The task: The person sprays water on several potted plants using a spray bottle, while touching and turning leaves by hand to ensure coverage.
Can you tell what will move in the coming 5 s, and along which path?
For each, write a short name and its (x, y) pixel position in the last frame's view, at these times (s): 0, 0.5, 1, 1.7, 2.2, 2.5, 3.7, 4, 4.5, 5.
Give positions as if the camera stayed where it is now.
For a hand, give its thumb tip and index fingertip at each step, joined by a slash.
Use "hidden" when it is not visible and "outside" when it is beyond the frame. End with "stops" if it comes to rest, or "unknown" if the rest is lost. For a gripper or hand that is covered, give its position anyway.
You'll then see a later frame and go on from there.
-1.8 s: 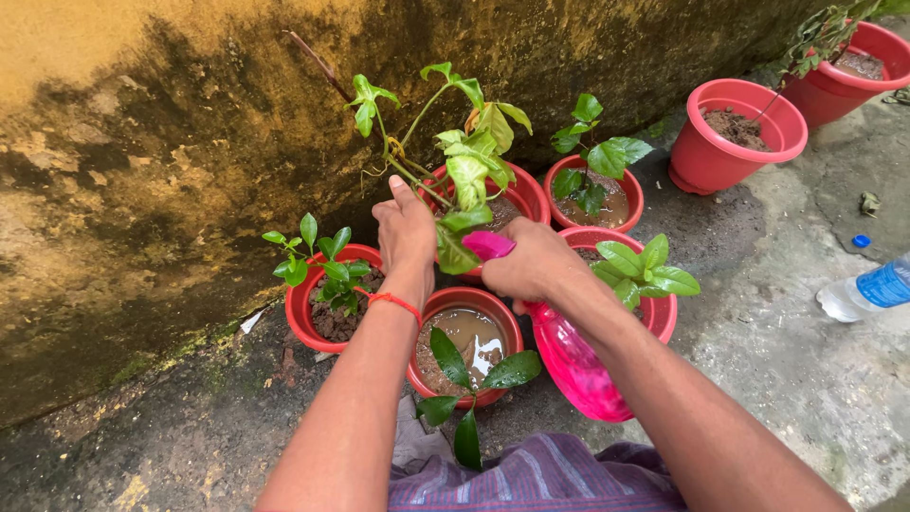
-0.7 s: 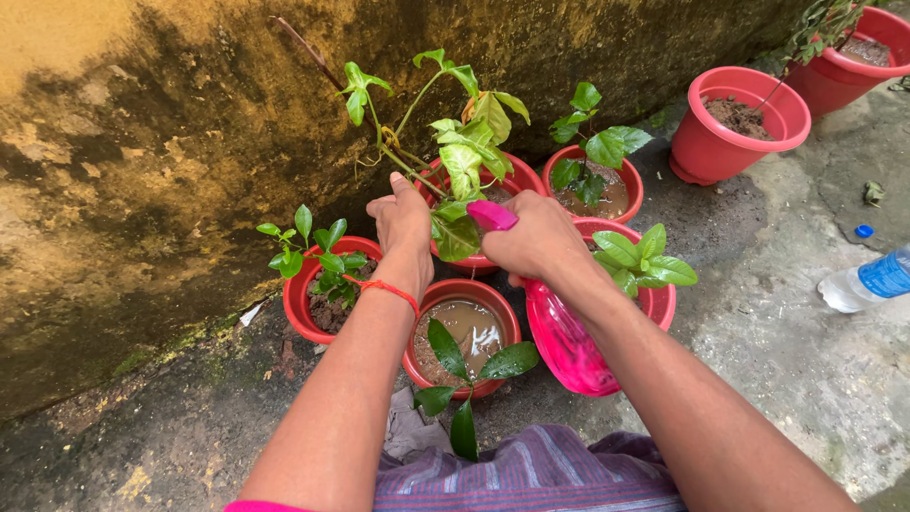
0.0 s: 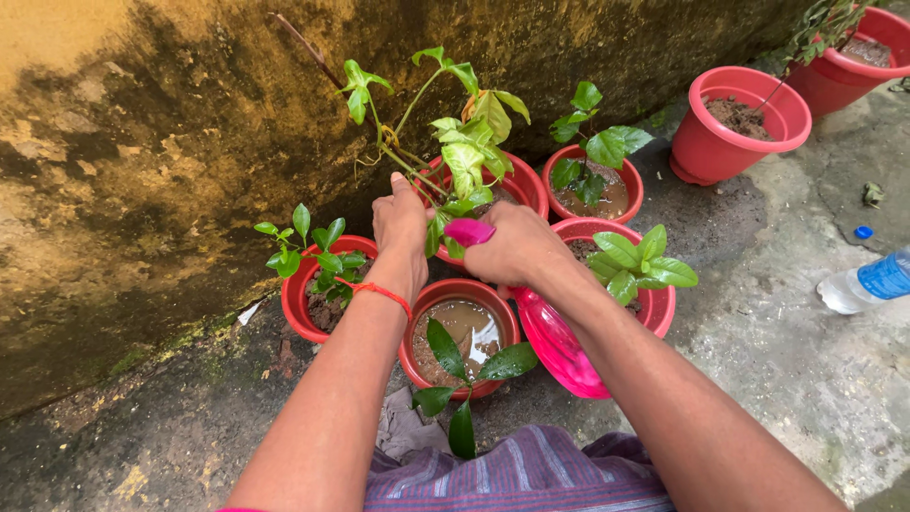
pink spray bottle: (552, 324) (553, 322) (563, 315) (563, 307) (588, 292) (580, 299) (567, 293) (568, 287) (569, 296) (576, 296)
left hand: (395, 173)/(409, 200) (409, 178)/(410, 204) (398, 183)/(391, 209) (352, 138)/(369, 158) (405, 118)/(410, 146) (386, 126)/(398, 146) (371, 129)/(402, 139) (358, 132)/(387, 142) (361, 130)/(391, 142) (425, 130)/(416, 151)
right hand: (476, 255)/(486, 262) (486, 251)/(499, 244) (511, 241)/(516, 229) (517, 224)/(523, 220) (521, 197)/(522, 207) (507, 213)/(506, 216) (500, 211)/(500, 213) (516, 193)/(510, 198) (489, 203)/(487, 210) (524, 198)/(519, 200)

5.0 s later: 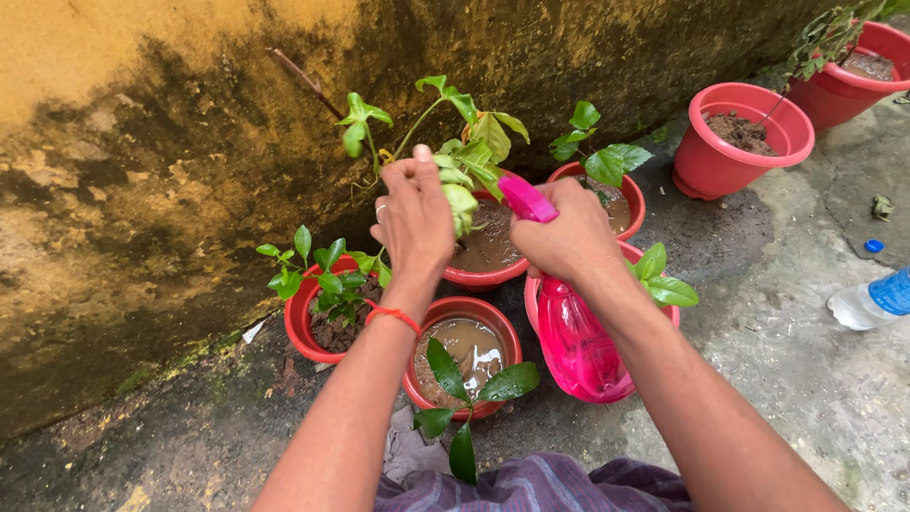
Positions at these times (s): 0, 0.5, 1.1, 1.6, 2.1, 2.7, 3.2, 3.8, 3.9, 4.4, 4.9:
pink spray bottle: (574, 314) (565, 318) (556, 313) (554, 314) (553, 326) (542, 349) (554, 342) (556, 338) (552, 334) (545, 336) (593, 327)
left hand: (425, 152)/(417, 171) (415, 142)/(424, 166) (428, 145)/(433, 171) (400, 148)/(412, 169) (371, 212)/(374, 237) (389, 211)/(389, 235) (395, 207)/(404, 235) (387, 215)/(394, 239) (380, 211)/(391, 236) (361, 183)/(358, 185) (414, 169)/(431, 189)
right hand: (522, 218)/(517, 220) (511, 223)/(506, 230) (503, 218)/(502, 228) (504, 221)/(502, 233) (474, 248)/(474, 253) (470, 289)/(476, 272) (477, 278)/(491, 268) (476, 279)/(498, 264) (477, 269)/(497, 263) (472, 272)/(479, 257) (520, 250)/(523, 254)

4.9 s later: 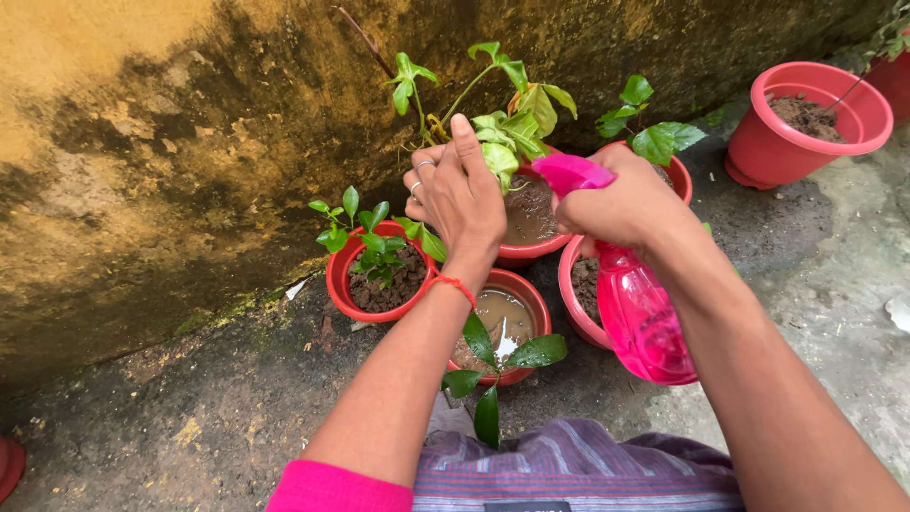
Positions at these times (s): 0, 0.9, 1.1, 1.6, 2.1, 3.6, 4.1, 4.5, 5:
pink spray bottle: (634, 296) (603, 294) (598, 292) (590, 283) (552, 276) (527, 265) (523, 276) (530, 273) (560, 271)
left hand: (465, 127)/(478, 150) (480, 133)/(481, 153) (453, 125)/(470, 160) (441, 135)/(465, 167) (383, 141)/(438, 155) (383, 74)/(422, 107) (390, 103)/(437, 130) (407, 93)/(394, 102) (442, 92)/(407, 103)
right hand: (565, 214)/(568, 219) (546, 202)/(547, 211) (548, 196)/(551, 209) (545, 192)/(537, 187) (521, 180)/(515, 187) (486, 166)/(488, 182) (479, 180)/(477, 196) (494, 164)/(489, 178) (546, 179)/(539, 185)

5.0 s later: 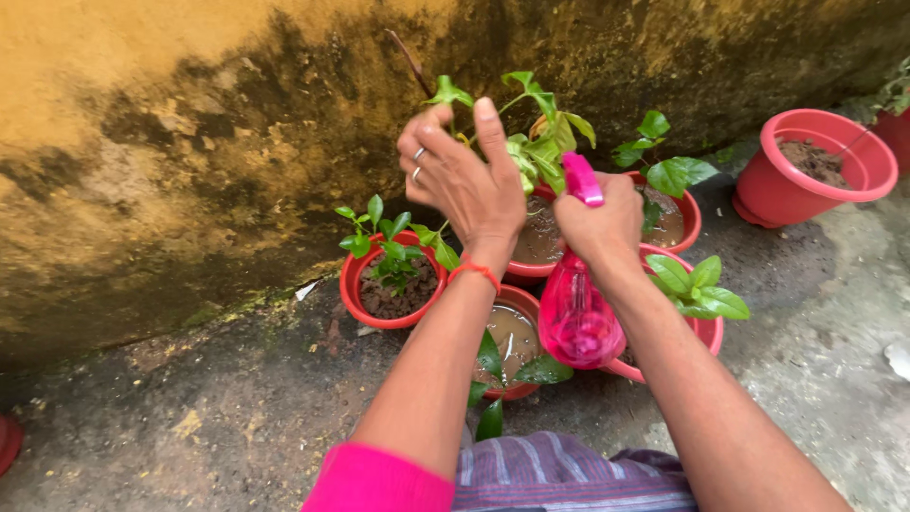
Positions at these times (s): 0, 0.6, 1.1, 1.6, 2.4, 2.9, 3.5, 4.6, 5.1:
pink spray bottle: (580, 287) (619, 317) (614, 309) (615, 309) (609, 301) (604, 302) (605, 300) (590, 343) (588, 345)
left hand: (487, 111)/(450, 117) (492, 151)/(510, 184) (483, 144)/(510, 182) (487, 136)/(490, 164) (495, 133)/(511, 162) (490, 139)/(506, 169) (460, 141)/(485, 173) (440, 198)/(438, 202) (459, 236)/(443, 207)
right hand: (573, 198)/(565, 203) (561, 237)/(556, 240) (552, 222)/(556, 233) (560, 225)/(560, 230) (561, 210)/(558, 219) (559, 207)/(561, 219) (556, 207)/(550, 211) (518, 259)/(523, 262) (522, 276)/(531, 255)

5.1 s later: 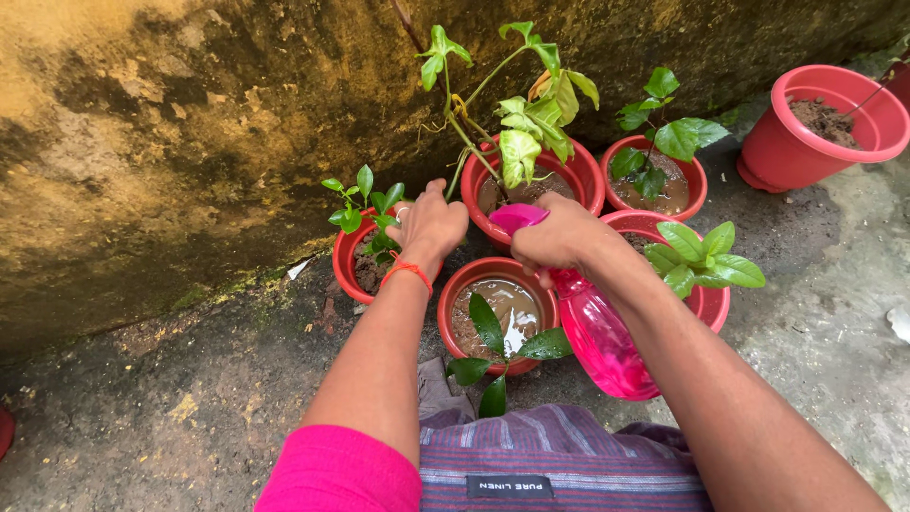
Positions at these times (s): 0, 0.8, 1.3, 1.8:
pink spray bottle: (593, 320) (617, 317) (623, 308) (608, 306)
left hand: (455, 209)/(438, 180) (486, 204)/(483, 207) (477, 203)/(465, 214) (488, 194)/(480, 203)
right hand: (523, 250)/(532, 227) (539, 244)/(551, 247) (559, 232)/(567, 224) (534, 228)/(550, 230)

